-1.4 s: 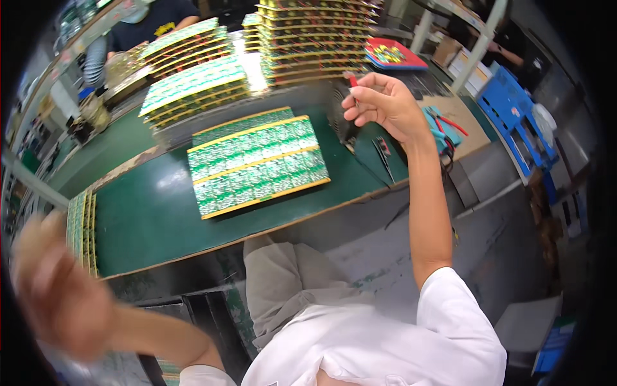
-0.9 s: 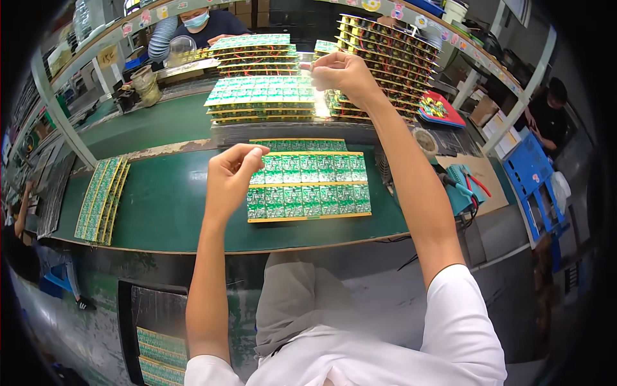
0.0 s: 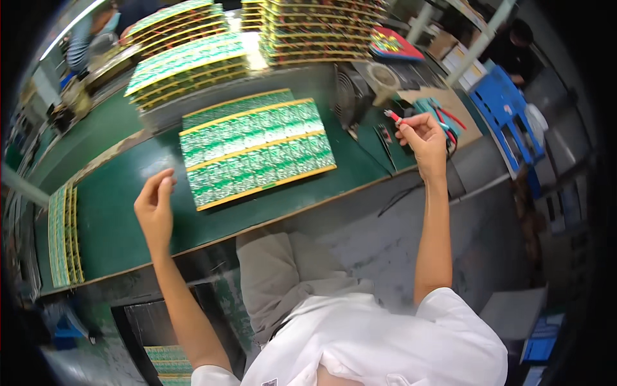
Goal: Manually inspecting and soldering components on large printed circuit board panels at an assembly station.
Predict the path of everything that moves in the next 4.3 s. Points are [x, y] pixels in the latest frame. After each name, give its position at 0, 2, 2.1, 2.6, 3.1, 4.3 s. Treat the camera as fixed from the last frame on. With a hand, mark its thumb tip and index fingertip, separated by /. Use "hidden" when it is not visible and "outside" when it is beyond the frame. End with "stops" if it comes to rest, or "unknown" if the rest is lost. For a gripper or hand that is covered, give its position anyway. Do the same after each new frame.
red utility knife: [395, 118] [397, 147] stops
left hand: [168, 181]/[172, 172] [80, 346]/[60, 299] [66, 317]/[56, 262] [177, 84]/[194, 94] [179, 102]/[200, 111] unknown
right hand: [402, 127]/[403, 124] [512, 159]/[503, 128] [451, 96]/[426, 79] [289, 46]/[274, 70] [296, 62]/[278, 92] [303, 60]/[281, 94]

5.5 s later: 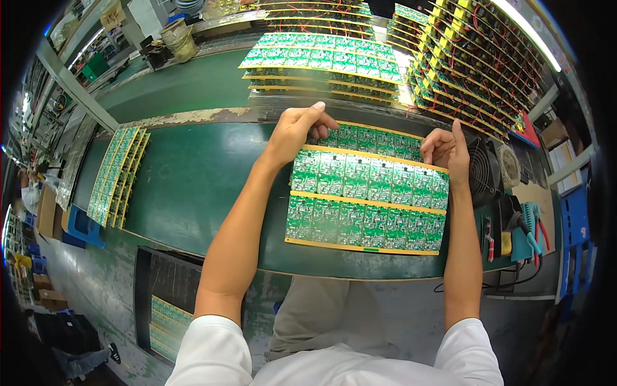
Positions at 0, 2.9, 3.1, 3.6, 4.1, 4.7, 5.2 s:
right hand: [455, 122]/[426, 151] [450, 120]/[421, 148] [450, 120]/[421, 147] [444, 114]/[414, 143] [445, 113]/[414, 144] [448, 114]/[418, 144] [451, 114]/[421, 143]

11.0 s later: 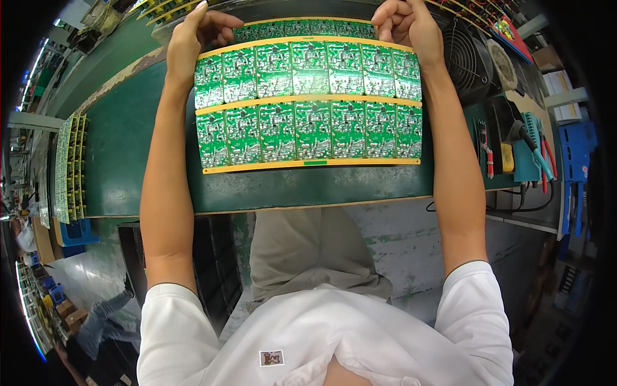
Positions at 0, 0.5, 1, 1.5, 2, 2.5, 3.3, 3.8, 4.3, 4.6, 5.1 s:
green circuit board panel with yellow edges: [309, 98] [309, 98] [309, 98] [309, 98] [309, 98] [311, 100] [54, 167] [62, 167] [56, 172] stops
left hand: [209, 6]/[242, 25] [204, 8]/[239, 27] [209, 6]/[241, 27] [208, 6]/[238, 27] [286, 62]/[287, 13] [299, 167]/[340, 72] [60, 165]/[48, 155] [67, 165]/[57, 158] [155, 60]/[160, 54] [247, 18]/[250, 23] [217, 14]/[242, 32]
right hand: outside/[370, 22] outside/[373, 24] outside/[379, 25] outside/[378, 26] outside/[373, 22] outside/[375, 21] outside/[384, 25] outside/[383, 27] [410, 3]/[379, 34] [399, 3]/[372, 38] [401, 2]/[375, 40]

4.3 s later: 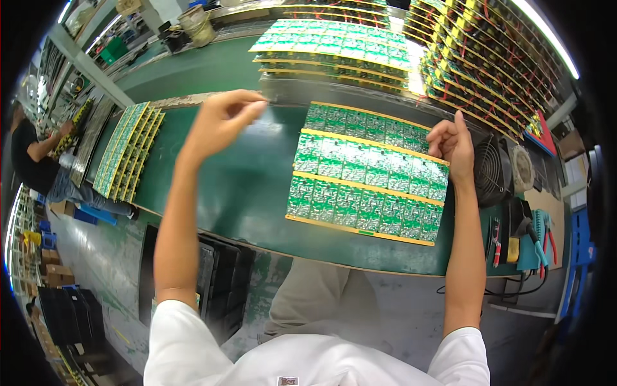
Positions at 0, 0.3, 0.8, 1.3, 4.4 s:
left hand: [260, 109]/[264, 105] [341, 104]/[339, 106] [318, 90]/[331, 112] [311, 88]/[328, 114] [291, 78]/[316, 103]

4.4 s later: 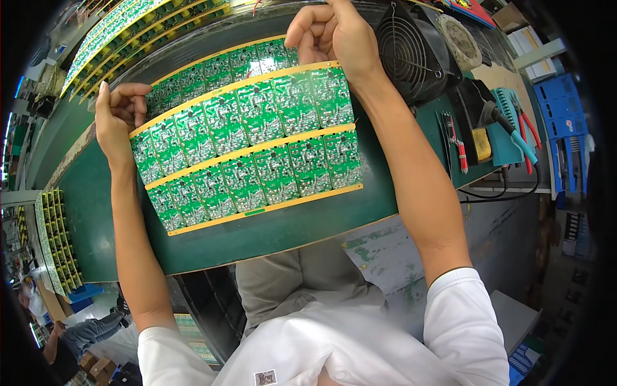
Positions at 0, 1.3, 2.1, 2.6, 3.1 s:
right hand: outside/[285, 43] outside/[290, 41] outside/[292, 41] outside/[296, 40] outside/[298, 44]

